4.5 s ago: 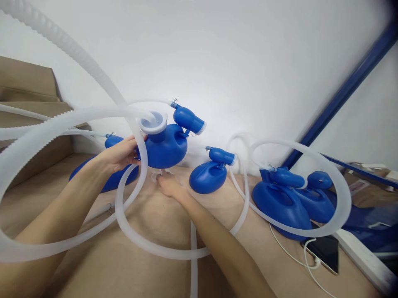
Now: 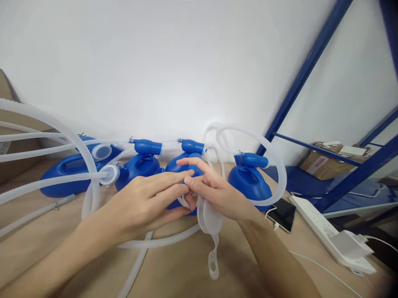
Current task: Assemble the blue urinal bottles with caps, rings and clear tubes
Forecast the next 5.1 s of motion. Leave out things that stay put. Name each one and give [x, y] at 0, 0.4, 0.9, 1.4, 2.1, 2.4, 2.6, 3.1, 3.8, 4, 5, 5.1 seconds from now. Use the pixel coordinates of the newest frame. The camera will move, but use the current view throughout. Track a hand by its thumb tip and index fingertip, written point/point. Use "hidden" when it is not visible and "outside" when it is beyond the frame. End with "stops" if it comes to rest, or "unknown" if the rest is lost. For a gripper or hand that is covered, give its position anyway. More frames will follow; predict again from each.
blue funnel cup with handle: [195, 164] [195, 164] [196, 168] [198, 168] [199, 168] [200, 169] [199, 170] [189, 166] [166, 153] [152, 151] [178, 179] [174, 174]
small white ring: [184, 199] [159, 170] [158, 171] [162, 178] [164, 185] [163, 184] [163, 184] [160, 184] [155, 182] [153, 181] hidden hidden
clear cap with strap: [210, 217] [232, 186] [225, 191] [224, 190] [223, 186] [233, 184] [234, 182] [213, 181] [197, 188] [206, 170] [199, 176] [197, 174]
left hand: [190, 204]/[193, 194] [165, 175]/[166, 163] [162, 173]/[164, 166] [172, 185]/[173, 166] [178, 187]/[178, 177] [174, 186]/[173, 182] [174, 186]/[173, 182] [171, 186]/[170, 184] [162, 154]/[168, 143] [154, 160]/[162, 142] [179, 187]/[172, 167] [179, 181]/[171, 164]
right hand: [182, 176]/[176, 167] [208, 162]/[204, 155] [201, 183]/[199, 183] [199, 184]/[201, 186] [200, 186]/[201, 181] [209, 183]/[201, 168] [211, 159]/[205, 167] [191, 165]/[188, 156] [181, 176]/[177, 142] [205, 139]/[198, 143] [192, 154]/[191, 163] [193, 154]/[191, 169]

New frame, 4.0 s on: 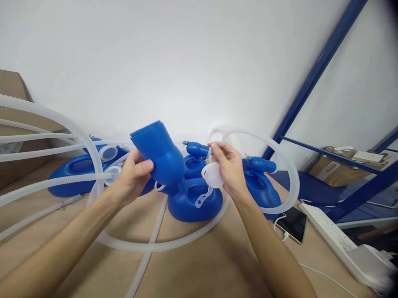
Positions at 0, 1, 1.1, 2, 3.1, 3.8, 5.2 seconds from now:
blue funnel cup with handle: [160, 155] [185, 184] [181, 179] [176, 180] [180, 181] [182, 191] [163, 155]
white ring: hidden hidden hidden hidden [210, 169] [199, 186] [188, 146]
clear cap with strap: [213, 175] [204, 180] [202, 178] [207, 166] [196, 194] [196, 194] [195, 198]
left hand: [162, 164]/[168, 145] [186, 192]/[178, 170] [185, 186]/[177, 167] [181, 181]/[175, 163] [183, 195]/[176, 168] [181, 203]/[177, 181] [170, 168]/[167, 144]
right hand: [213, 142]/[205, 147] [198, 157]/[196, 167] [198, 157]/[196, 173] [198, 165]/[200, 157] [217, 159]/[219, 148] [204, 170]/[171, 152] [189, 200]/[187, 177]

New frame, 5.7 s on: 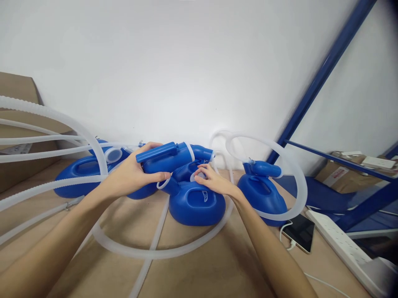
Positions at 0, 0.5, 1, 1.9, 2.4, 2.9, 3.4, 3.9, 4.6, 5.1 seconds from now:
blue funnel cup with handle: [167, 159] [172, 164] [183, 175] [188, 177] [187, 186] [175, 162] [168, 159] stops
white ring: [190, 152] [192, 158] [203, 163] [214, 160] [214, 172] [197, 147] [186, 139] [186, 137] stops
clear cap with strap: [198, 176] [210, 153] [206, 161] [218, 158] [218, 170] [200, 146] [190, 137] stops
left hand: [173, 173]/[169, 148] [175, 178]/[172, 154] [181, 187]/[189, 164] [184, 196]/[190, 159] [184, 203]/[199, 166] [181, 177]/[178, 148] [177, 173]/[167, 142] [181, 172]/[167, 140] [179, 171]/[164, 138] [174, 163]/[167, 145]
right hand: [191, 182]/[192, 178] [212, 156]/[211, 148] [211, 151]/[192, 149] [206, 156]/[200, 154] [184, 218]/[191, 150] [208, 166]/[204, 142] [204, 163]/[199, 163] [199, 164]/[195, 158] [199, 171]/[188, 165] [203, 165]/[198, 158]

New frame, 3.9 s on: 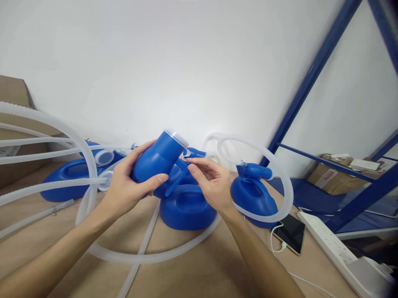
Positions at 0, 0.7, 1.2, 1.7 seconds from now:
blue funnel cup with handle: [158, 160] [155, 160] [159, 159] [155, 167]
white ring: [175, 140] [176, 140] [176, 138] [177, 159]
clear cap with strap: [178, 138] [180, 138] [180, 137] [180, 158]
left hand: [169, 173]/[157, 142] [166, 173]/[153, 141] [163, 165]/[157, 148] [154, 177]/[158, 159]
right hand: [187, 166]/[184, 160] [187, 173]/[177, 167] [190, 167]/[187, 160] [221, 203]/[223, 195]

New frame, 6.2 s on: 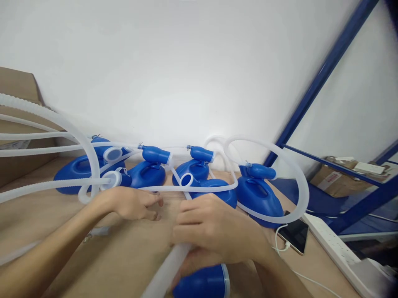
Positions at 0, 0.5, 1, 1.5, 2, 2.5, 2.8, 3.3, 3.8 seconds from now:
blue urinal bottle: [213, 190] [213, 190] [213, 190] [210, 197] [209, 199] [206, 201] [207, 200] [207, 202] [208, 204]
clear spout cap with strap: hidden [167, 175] [165, 175] [166, 179] [178, 180] [180, 182] [180, 181] [182, 178] [182, 177]
clear corrugated tube: [165, 189] [161, 198] [156, 208] [154, 243] stops

